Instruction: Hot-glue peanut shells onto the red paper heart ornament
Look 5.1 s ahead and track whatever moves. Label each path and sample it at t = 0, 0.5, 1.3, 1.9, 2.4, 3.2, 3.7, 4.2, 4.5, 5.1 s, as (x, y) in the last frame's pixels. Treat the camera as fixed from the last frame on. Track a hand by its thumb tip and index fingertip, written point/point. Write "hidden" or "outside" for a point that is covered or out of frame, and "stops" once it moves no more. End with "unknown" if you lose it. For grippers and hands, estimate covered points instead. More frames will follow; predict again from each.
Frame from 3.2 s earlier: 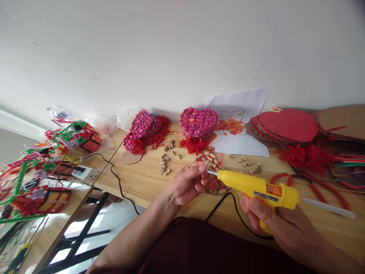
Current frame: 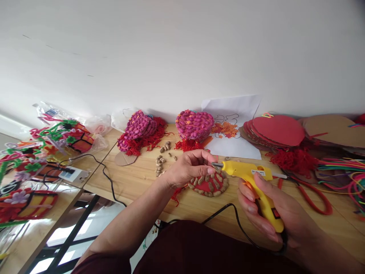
yellow hot glue gun: (253, 177) (255, 176) (258, 172) (260, 168) (249, 171) (258, 168) (263, 166) (258, 168) (255, 168) (254, 169)
peanut shell: (215, 167) (216, 165) (204, 173) (207, 177) (195, 180) (195, 177) (202, 210) hidden hidden hidden
left hand: (215, 172)/(215, 163) (218, 168)/(215, 165) (205, 179)/(202, 174) (202, 181)/(205, 177) (193, 183)/(193, 180) (193, 181)/(192, 178) (202, 213)/(199, 209) (208, 173)/(210, 173) (215, 168)/(211, 171) (218, 167)/(214, 169)
right hand: (252, 173)/(253, 200) (254, 173)/(252, 199) (243, 177)/(239, 184) (238, 178)/(239, 180) (235, 179)/(232, 178) (242, 174)/(236, 170) (247, 171)/(242, 170) (245, 172)/(240, 171) (237, 172)/(233, 168) (237, 173)/(231, 167)

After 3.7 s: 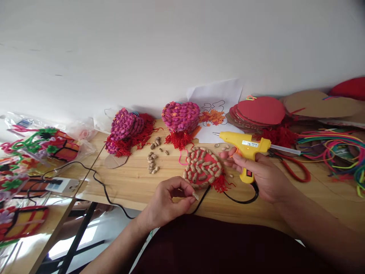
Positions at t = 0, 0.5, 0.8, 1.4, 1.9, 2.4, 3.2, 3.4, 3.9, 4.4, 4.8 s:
yellow hot glue gun: (248, 146) (243, 148) (241, 150) stops
left hand: (195, 199)/(193, 197) (197, 161)/(200, 161) (204, 156)/(202, 159) (207, 154)/(205, 157) (208, 155)/(205, 158) (203, 152)/(200, 153) (204, 153)/(204, 156) (203, 154)/(204, 157) (204, 155)/(204, 157) (198, 165)/(206, 157) (202, 168)/(209, 157)
right hand: (233, 153)/(229, 153) (232, 154)/(227, 154) (225, 156)/(222, 153) stops

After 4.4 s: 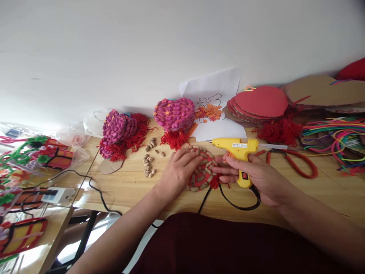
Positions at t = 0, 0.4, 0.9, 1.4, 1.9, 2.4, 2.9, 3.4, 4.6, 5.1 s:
yellow hot glue gun: (240, 150) (239, 150) (239, 150) (238, 150) (246, 145) (261, 146) (271, 145) (264, 150) (264, 150) (257, 150)
left hand: (196, 166)/(203, 158) (200, 170)/(207, 157) (201, 169)/(206, 157) stops
right hand: (223, 157)/(219, 156) (223, 158)/(220, 155) (223, 158)/(219, 156) (223, 158)/(219, 157) (229, 154)/(227, 153) (254, 151)/(247, 155) (270, 151)/(267, 162) (260, 155)/(255, 165) (296, 134)/(248, 159) (293, 140)/(238, 159)

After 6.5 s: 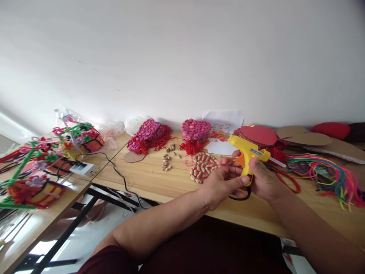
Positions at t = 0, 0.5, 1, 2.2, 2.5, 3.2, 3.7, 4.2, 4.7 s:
yellow hot glue gun: (249, 152) (245, 157) (232, 159) (127, 158) stops
left hand: (255, 179)/(248, 176) (257, 188)/(246, 182) (240, 190)/(237, 185) (128, 167)/(126, 174) (126, 168)/(127, 172) (127, 169)/(123, 167) (149, 169)/(148, 172) (195, 180)/(196, 166) (191, 181)/(196, 180)
right hand: (251, 157)/(233, 155) (248, 161)/(226, 162) (242, 171)/(221, 168) (221, 171)/(219, 175) (220, 171)/(218, 176) (221, 171)/(218, 176) (243, 150)/(244, 160) (267, 172)/(267, 179) (225, 186)/(225, 186)

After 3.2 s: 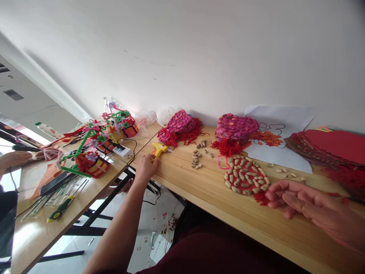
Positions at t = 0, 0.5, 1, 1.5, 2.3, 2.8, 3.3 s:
red heart ornament with peanut shells and tassel: (246, 176) (246, 176) (246, 176) (242, 176) (238, 176) stops
red-handled scissors: (336, 198) (336, 198) (336, 198) (336, 198) (336, 198) outside outside
left hand: (158, 159)/(154, 155) (181, 164)/(178, 167) (233, 188)/(236, 173) (227, 188)/(234, 188) (224, 194)/(230, 195) stops
right hand: (280, 189)/(268, 192) (327, 169)/(323, 183) outside (281, 209)/(280, 209) (357, 211)/outside outside outside

